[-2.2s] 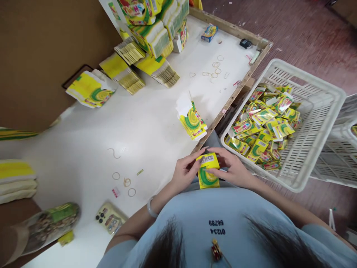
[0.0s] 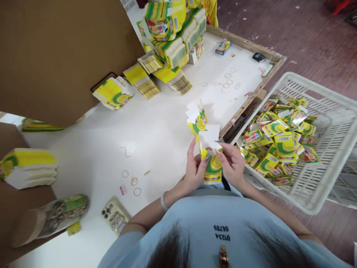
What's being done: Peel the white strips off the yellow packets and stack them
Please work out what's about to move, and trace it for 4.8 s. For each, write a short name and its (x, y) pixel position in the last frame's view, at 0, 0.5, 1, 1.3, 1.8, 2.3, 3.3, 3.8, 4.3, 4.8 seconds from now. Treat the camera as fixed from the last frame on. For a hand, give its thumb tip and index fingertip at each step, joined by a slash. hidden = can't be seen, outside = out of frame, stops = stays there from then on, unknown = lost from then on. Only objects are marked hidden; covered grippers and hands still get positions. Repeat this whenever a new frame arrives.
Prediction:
yellow crayon carton: (212, 160) (213, 180) (215, 178) (217, 178) hidden hidden hidden hidden hidden hidden
yellow crayon carton: (198, 119) (198, 119) (198, 119) (198, 119) (198, 113) (218, 139) (213, 172) (209, 178) (210, 179) (212, 179)
left hand: (206, 158)/(199, 139) (203, 168)/(209, 152) (208, 167)/(212, 154) (206, 154)/(206, 135) (192, 96)/(189, 99) (199, 144)/(206, 123) (207, 172)/(202, 149) (201, 172)/(202, 153) (204, 170)/(206, 154) (201, 164)/(199, 146)
right hand: (218, 153)/(219, 146) (220, 178)/(214, 167) (217, 178)/(209, 163) (227, 167)/(218, 157) (263, 138)/(280, 121) (216, 136)/(211, 124) (220, 165)/(214, 163) (215, 168)/(211, 161) (209, 179)/(204, 155) (214, 166)/(206, 158)

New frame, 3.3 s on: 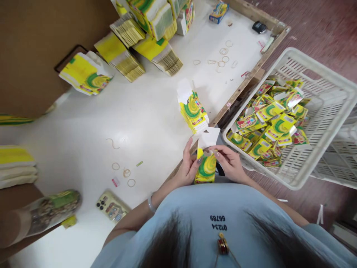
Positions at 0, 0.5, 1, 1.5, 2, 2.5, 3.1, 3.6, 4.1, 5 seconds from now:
yellow crayon carton: (206, 162) (202, 169) (203, 169) (204, 169) hidden hidden hidden hidden hidden hidden
yellow crayon carton: (192, 107) (192, 107) (192, 107) (192, 107) (192, 107) (192, 107) (192, 107) (192, 107) (189, 107) (216, 115)
heap of folded yellow cartons: (269, 123) (269, 123) (269, 123) (269, 123) (269, 118) (260, 120) (278, 115) (265, 117) (273, 124) (273, 124)
left hand: (200, 161)/(194, 138) (194, 162)/(195, 142) (197, 160)/(199, 143) (194, 154)/(191, 134) (209, 144)/(211, 134) (215, 142)/(220, 135) (216, 139)/(223, 134) (185, 120)/(189, 114) (187, 85)/(180, 84) (215, 143)/(214, 116)
right hand: (213, 154)/(207, 152) (209, 158)/(204, 150) (202, 168)/(197, 144) (207, 155)/(199, 147) (249, 130)/(263, 118) (291, 97)/(315, 89) (235, 126)/(240, 118) (261, 137)/(270, 126) (211, 114)/(217, 96) (214, 120)/(210, 113)

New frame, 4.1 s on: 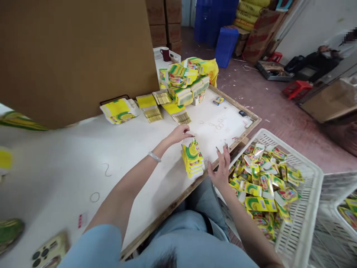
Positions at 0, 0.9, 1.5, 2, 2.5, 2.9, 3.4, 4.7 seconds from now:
yellow crayon carton: (192, 151) (214, 165) (203, 191) (203, 218) (204, 219) hidden hidden hidden
yellow crayon carton: hidden (192, 158) (192, 158) (192, 158) (192, 158) (192, 158) (195, 148) (199, 199)
left hand: (195, 136)/(190, 134) (212, 190)/(213, 165) (196, 193)/(194, 173) (194, 202)/(199, 187) (198, 205)/(204, 197) (203, 169)/(202, 154) (200, 130)/(200, 133) (200, 204)/(200, 183)
right hand: (210, 162)/(217, 150) (213, 168)/(210, 162) unknown

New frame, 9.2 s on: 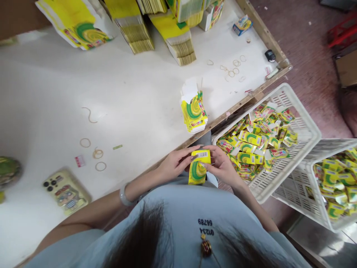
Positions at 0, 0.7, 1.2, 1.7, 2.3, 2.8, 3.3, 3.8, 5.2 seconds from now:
yellow crayon carton: (194, 108) (194, 106) (218, 104) (229, 133) (201, 158) (196, 165) (196, 163) (196, 164) hidden
yellow crayon carton: hidden hidden hidden (193, 108) (193, 108) (193, 108) (193, 108) (193, 108) (214, 131)
left hand: (194, 157)/(202, 147) (198, 89)/(190, 74) (210, 84)/(213, 90) (217, 159)/(222, 125) (194, 159)/(199, 141) (192, 154)/(204, 146) (194, 153)/(202, 144) (192, 153)/(200, 142) (208, 134)/(213, 101)
right hand: (201, 165)/(202, 152) (262, 142)/(291, 130) (217, 119)/(236, 98) unknown

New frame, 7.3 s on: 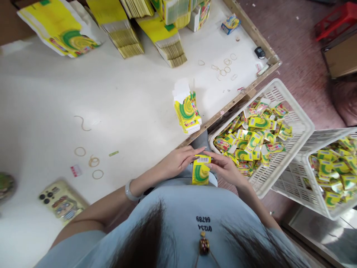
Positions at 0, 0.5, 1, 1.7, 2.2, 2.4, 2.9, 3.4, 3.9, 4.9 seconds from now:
yellow crayon carton: (187, 109) (186, 105) (207, 133) (209, 142) (212, 144) (202, 146) (201, 161) (203, 174) (206, 207) hidden
left hand: (195, 158)/(206, 150) (188, 85)/(181, 81) (200, 126)/(208, 119) (206, 162)/(207, 131) (207, 164)/(210, 137) (201, 154)/(208, 147) (194, 164)/(198, 144) (198, 166)/(202, 155) (205, 193)/(206, 179) (181, 87)/(173, 77)
right hand: (205, 167)/(200, 155) (244, 138)/(275, 124) (206, 135)/(214, 121) (214, 142)/(211, 132) unknown

